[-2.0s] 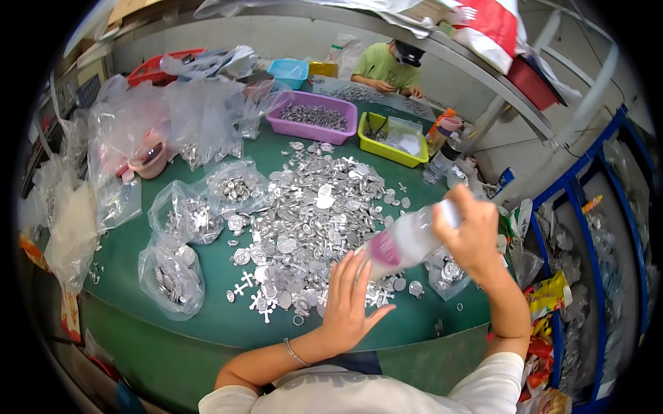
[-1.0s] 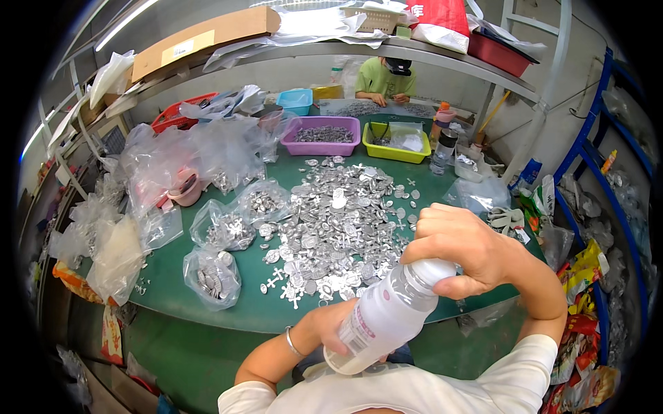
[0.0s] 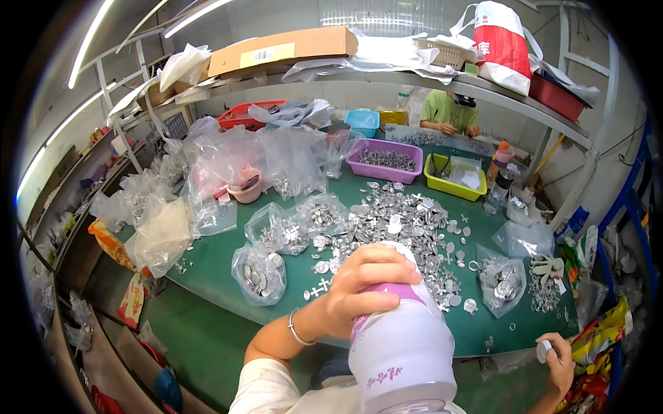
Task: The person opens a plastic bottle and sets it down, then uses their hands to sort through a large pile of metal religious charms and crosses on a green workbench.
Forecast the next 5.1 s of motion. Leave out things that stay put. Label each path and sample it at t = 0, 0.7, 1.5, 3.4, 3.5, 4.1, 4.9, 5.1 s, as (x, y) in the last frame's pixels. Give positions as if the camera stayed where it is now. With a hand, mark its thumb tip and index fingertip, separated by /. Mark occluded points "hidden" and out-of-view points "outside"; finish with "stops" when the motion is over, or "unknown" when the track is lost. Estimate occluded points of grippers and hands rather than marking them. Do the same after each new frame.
white plastic bottle with pink label: (400, 336) (409, 318) (445, 335) (461, 345) (462, 346) (457, 332) (395, 188) (395, 192)
white bottle cap: (543, 352) (545, 346) (538, 350) (528, 349) (528, 349) (523, 350) stops
left hand: (405, 325)/(403, 301) (419, 288)/(391, 309) (450, 293)/(441, 355) (458, 297)/(475, 364) (460, 298)/(478, 365) (453, 310)/(479, 292) (418, 241)/(407, 191) (418, 238)/(411, 194)
right hand: (550, 349)/(540, 344) (546, 344)/(541, 337) (539, 349)/(536, 341) (528, 352)/(525, 343) (528, 352)/(525, 343) (523, 351)/(520, 344) stops

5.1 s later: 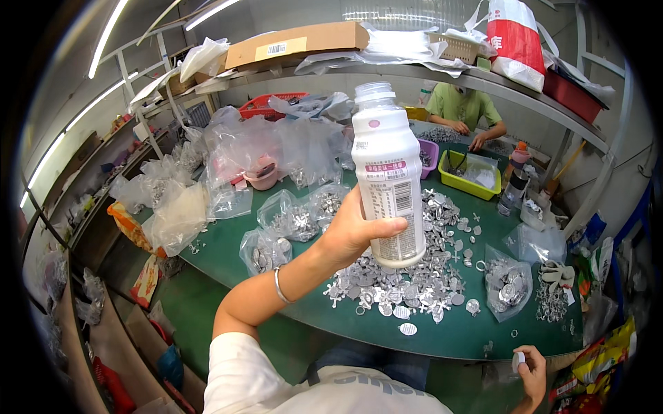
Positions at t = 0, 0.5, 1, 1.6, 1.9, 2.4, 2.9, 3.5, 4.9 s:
white plastic bottle with pink label: (387, 178) (390, 183) (419, 251) (395, 305) (394, 297) (399, 293) (407, 286) (418, 287) (430, 273)
white bottle cap: (518, 361) (518, 359) (516, 357) (512, 358) (514, 357) (514, 351) (514, 348) (512, 351) (501, 358)
left hand: (405, 224)/(407, 183) (406, 227)/(405, 187) (409, 276)/(403, 205) (399, 291)/(388, 270) (394, 275)/(379, 267) unknown
right hand: (522, 365)/(517, 353) (520, 362)/(516, 352) (517, 359)/(514, 350) (514, 356)/(511, 349) (516, 354)/(513, 347) (515, 351)/(512, 345) (514, 353)/(511, 344) (512, 354)/(510, 347) (503, 359)/(499, 350)

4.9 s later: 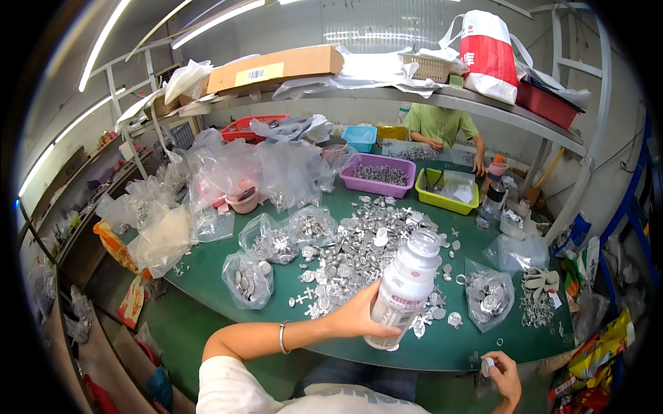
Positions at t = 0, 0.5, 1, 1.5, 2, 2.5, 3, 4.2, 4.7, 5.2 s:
white plastic bottle with pink label: (405, 290) (396, 286) (398, 297) (397, 328) (368, 315) (341, 300) (323, 298) (324, 308) (321, 310) (336, 323)
left hand: (398, 335)/(403, 284) (397, 329)/(396, 284) (394, 329)/(390, 269) (392, 322)/(391, 272) (370, 303)/(362, 272) (341, 284)/(322, 268) (334, 274)/(285, 285) (339, 276)/(286, 297) (332, 275)/(281, 304) (342, 283)/(297, 327)
right hand: (488, 368)/(484, 359) (489, 368)/(484, 358) (492, 369)/(484, 358) (491, 368)/(485, 359) (489, 362)/(484, 357) (491, 357)/(486, 354) (489, 354)/(485, 349) unknown

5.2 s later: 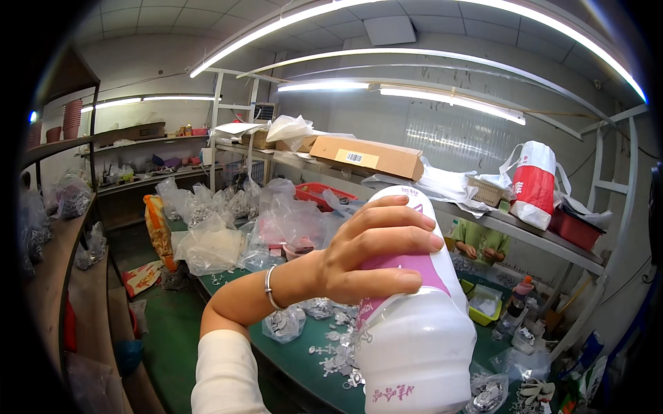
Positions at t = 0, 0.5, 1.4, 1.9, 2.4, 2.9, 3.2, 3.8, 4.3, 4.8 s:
white plastic bottle with pink label: (415, 306) (417, 316) (431, 333) (420, 326) (428, 308) (440, 315) (441, 317) (436, 310) stops
left hand: (414, 300)/(419, 284) (416, 312)/(429, 283) (415, 319)/(433, 271) (417, 318)/(430, 292) (427, 301)/(445, 284) (437, 301)/(461, 292) (439, 300)/(462, 294) (438, 292)/(458, 289) (440, 288)/(457, 296) (443, 290)/(462, 304)

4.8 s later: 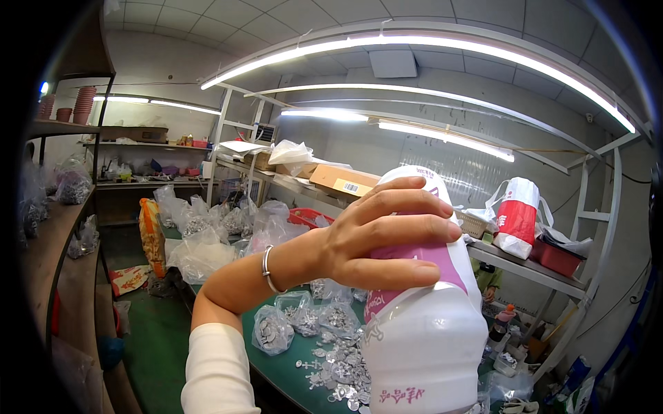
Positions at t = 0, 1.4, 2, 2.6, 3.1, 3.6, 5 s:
white plastic bottle with pink label: (424, 298) (434, 341) (416, 339) (412, 298) (432, 284) (433, 295) (415, 407)
left hand: (427, 290)/(440, 284) (417, 334)/(441, 282) (408, 331)/(426, 291) (414, 295)/(425, 271) (436, 276)/(446, 262) (434, 288)/(453, 262) outside/(411, 407)
right hand: outside outside outside outside outside outside (443, 406)/(445, 380)

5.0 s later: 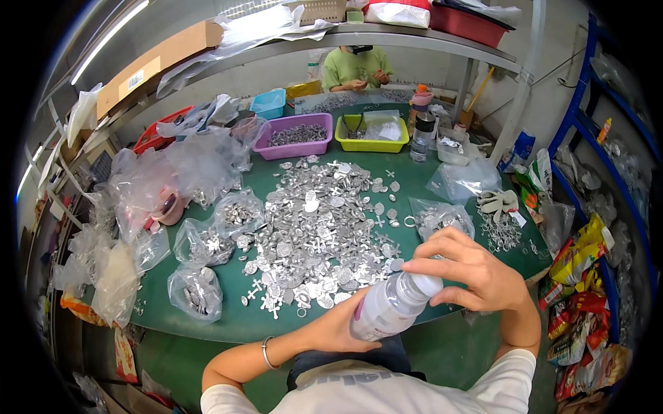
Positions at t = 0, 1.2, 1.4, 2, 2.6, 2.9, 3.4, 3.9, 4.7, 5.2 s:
white plastic bottle with pink label: (392, 306) (403, 307) (412, 335) (407, 325) (399, 278) (424, 185) (428, 159) (425, 156) (405, 157) (405, 157)
white bottle cap: (427, 280) (439, 296) (454, 328) (449, 315) (429, 254) (450, 160) (440, 139) (437, 133) (420, 133) (420, 133)
left hand: (379, 347)/(386, 288) (389, 332)/(390, 282) (391, 358)/(414, 307) (395, 353)/(411, 298) (398, 309)/(389, 258) (360, 285)/(349, 253) (312, 302)/(305, 283) (312, 301)/(308, 285) (324, 303)/(323, 283) (320, 316)/(326, 303)
right hand: (430, 308)/(410, 268) (422, 303)/(401, 282) (429, 342)/(410, 334) (419, 323)/(412, 319) (418, 278)/(419, 241) (442, 167)/(449, 152) (435, 141)/(442, 129) (434, 137)/(435, 125) (407, 160)/(408, 144) (362, 275)/(348, 264)

